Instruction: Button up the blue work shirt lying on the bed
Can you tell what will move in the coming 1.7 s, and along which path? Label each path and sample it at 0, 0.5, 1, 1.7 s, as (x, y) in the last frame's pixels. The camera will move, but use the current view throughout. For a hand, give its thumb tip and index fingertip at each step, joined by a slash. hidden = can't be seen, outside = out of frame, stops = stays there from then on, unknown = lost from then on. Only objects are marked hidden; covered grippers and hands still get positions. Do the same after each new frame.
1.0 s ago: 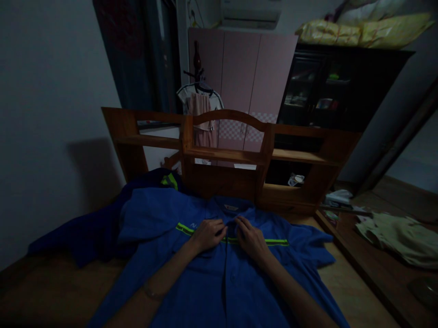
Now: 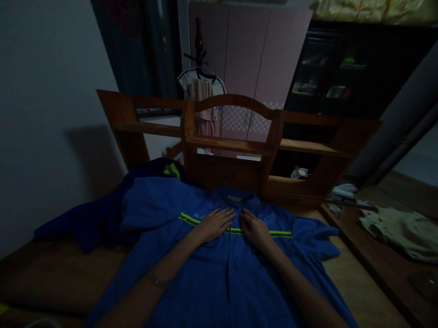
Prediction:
left hand: (231, 226)/(237, 215) (230, 220)/(229, 223) (232, 225)/(230, 227) (228, 213)/(231, 212)
right hand: (243, 221)/(238, 215) (241, 221)/(239, 222) (241, 223)/(242, 230) (239, 227)/(233, 222)

